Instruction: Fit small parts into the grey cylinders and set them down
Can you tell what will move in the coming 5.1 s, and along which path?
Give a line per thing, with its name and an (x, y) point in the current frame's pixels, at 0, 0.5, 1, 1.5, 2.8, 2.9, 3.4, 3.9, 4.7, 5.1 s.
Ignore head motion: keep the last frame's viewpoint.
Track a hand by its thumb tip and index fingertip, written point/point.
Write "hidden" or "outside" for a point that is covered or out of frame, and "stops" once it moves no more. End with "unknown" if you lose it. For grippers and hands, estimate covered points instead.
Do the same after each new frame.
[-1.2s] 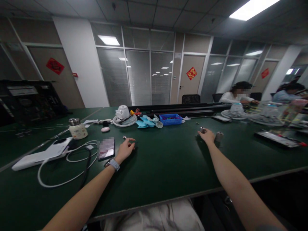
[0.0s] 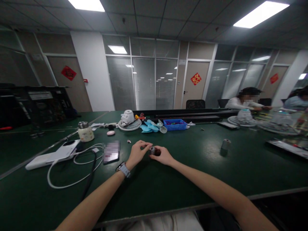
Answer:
grey metal cylinder: (153, 151) (152, 151) (192, 135) (199, 137) (199, 137) (199, 137) (199, 137) (201, 137) (153, 149) (154, 151)
small dark part: (151, 146) (146, 155) (144, 156) (144, 156) (200, 133) (200, 133) (200, 133) hidden hidden (153, 147)
left hand: (150, 145)/(151, 144) (144, 156)/(145, 155) (138, 145)/(139, 145) (136, 146)/(137, 144) (136, 147)/(137, 145) (136, 147)/(137, 145) (137, 147)/(138, 145) (137, 147)/(137, 145) (141, 145)/(141, 143) (154, 147)/(154, 147)
right hand: (150, 157)/(150, 150) (150, 157)/(150, 150) (187, 135)/(190, 133) (193, 134)/(203, 130) (202, 133)/(201, 133) (201, 134)/(201, 134) (200, 133)/(201, 134) (196, 138)/(202, 135) (151, 154)/(152, 147) (151, 156)/(151, 151)

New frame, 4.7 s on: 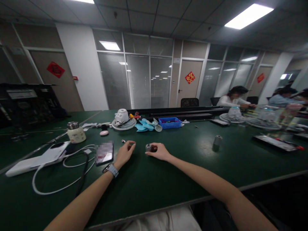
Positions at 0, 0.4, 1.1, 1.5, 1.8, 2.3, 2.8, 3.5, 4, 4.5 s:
grey metal cylinder: (148, 148) (149, 150) (148, 149) (179, 130) (195, 133) (192, 134) (192, 134) (192, 134) (194, 134) (146, 149)
small dark part: hidden (148, 146) (140, 152) (139, 153) (139, 153) (139, 153) (170, 128) (193, 130) hidden hidden
left hand: (136, 145)/(136, 143) (149, 146)/(149, 146) (139, 152)/(139, 149) (131, 142)/(132, 147) (130, 143)/(130, 149) (130, 144)/(129, 149) (131, 145)/(130, 150) stops
right hand: (146, 153)/(147, 146) (146, 156)/(146, 150) (145, 156)/(146, 148) (175, 133)/(177, 131) (191, 134)/(195, 134) (145, 152)/(144, 145) (171, 131)/(170, 130) (194, 130)/(194, 130) (190, 135)/(194, 134) (144, 155)/(144, 147)

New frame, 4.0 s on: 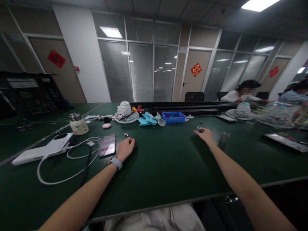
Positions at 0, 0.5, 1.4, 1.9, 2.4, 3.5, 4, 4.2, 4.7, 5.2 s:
grey metal cylinder: (200, 130) (150, 144) (150, 145) (165, 132) (199, 130) (197, 131) (197, 131) (200, 129) (173, 133) (146, 147)
small dark part: hidden hidden (142, 145) (141, 149) (141, 149) (198, 125) (198, 126) (192, 128) (173, 134) (147, 143)
left hand: (134, 139)/(133, 145) (135, 139)/(134, 145) (142, 145)/(143, 144) (139, 143)/(141, 143) (131, 139)/(133, 138) (132, 141)/(133, 139) (132, 141)/(133, 139) (132, 141)/(133, 139) (132, 141)/(134, 139) (147, 143)/(147, 142)
right hand: (194, 131)/(198, 130) (147, 150)/(147, 142) (147, 152)/(147, 143) (162, 135)/(163, 130) (193, 129)/(200, 126) (200, 125)/(199, 125) (199, 126)/(199, 126) (195, 128)/(199, 125) (170, 138)/(171, 132) (144, 153)/(144, 145)

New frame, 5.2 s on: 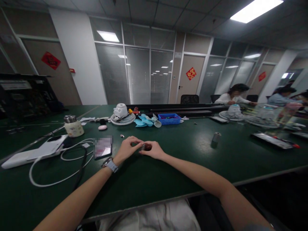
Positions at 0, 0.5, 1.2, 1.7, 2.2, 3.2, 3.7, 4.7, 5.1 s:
grey metal cylinder: (142, 147) (142, 147) (192, 130) (191, 131) (191, 131) (192, 131) (146, 142) (144, 145) (162, 130)
small dark part: (143, 143) (137, 151) (135, 151) (166, 137) (191, 125) hidden hidden (137, 150) (135, 149)
left hand: (143, 143)/(143, 142) (136, 151)/(137, 150) (132, 140)/(132, 139) (131, 141)/(131, 139) (132, 141)/(132, 140) (132, 142)/(132, 140) (136, 142)/(136, 141) (136, 151)/(137, 149) (133, 142)/(134, 141)
right hand: (140, 153)/(140, 146) (140, 154)/(140, 145) (189, 130)/(194, 129) (135, 155)/(134, 150) (191, 124)/(190, 124) (189, 132)/(192, 130) (145, 149)/(145, 143) (141, 152)/(142, 144) (160, 134)/(161, 130)

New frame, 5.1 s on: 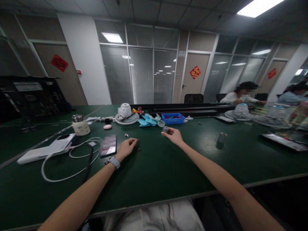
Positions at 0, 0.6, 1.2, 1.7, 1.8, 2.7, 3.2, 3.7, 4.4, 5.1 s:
grey metal cylinder: (166, 130) (201, 130) (200, 131) (200, 131) (200, 131) (201, 130) (152, 142) (151, 145) (149, 145) (152, 142)
small dark part: (139, 149) (139, 149) (139, 149) (197, 123) (200, 126) hidden hidden (150, 142) (146, 136) (138, 142)
left hand: (137, 141)/(137, 140) (134, 141)/(135, 139) (134, 142)/(135, 140) (134, 142)/(135, 140) (134, 142)/(135, 140) (134, 142)/(135, 140) (134, 142)/(135, 140) (149, 142)/(149, 141) (144, 138)/(145, 137) (137, 142)/(138, 142)
right hand: (164, 134)/(165, 130) (197, 129)/(204, 127) (139, 152)/(138, 148) (196, 123)/(196, 122) (201, 126)/(201, 125) (197, 130)/(202, 129) (150, 147)/(151, 140) (147, 150)/(147, 143) (147, 151)/(148, 143) (150, 145)/(151, 138)

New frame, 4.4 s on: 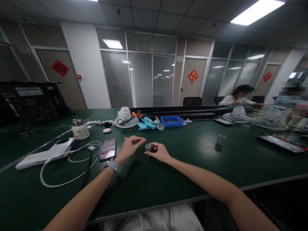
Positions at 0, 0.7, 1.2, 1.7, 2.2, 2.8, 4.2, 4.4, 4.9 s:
grey metal cylinder: (148, 148) (151, 145) (198, 133) (197, 134) (197, 134) (197, 134) (149, 148) stops
small dark part: (145, 139) (138, 145) (136, 153) (136, 153) (149, 143) (196, 129) hidden (150, 144) (143, 148)
left hand: (144, 142)/(145, 141) (137, 146)/(138, 146) (133, 141)/(133, 142) (132, 142)/(132, 142) (132, 143)/(133, 142) (133, 144)/(133, 142) (137, 142)/(137, 142) (148, 145)/(149, 142) (143, 148)/(144, 147)
right hand: (146, 154)/(147, 146) (150, 148)/(151, 141) (193, 132)/(197, 131) (152, 144)/(152, 139) (151, 143)/(151, 142) (197, 129)/(198, 129) (147, 156)/(146, 148) stops

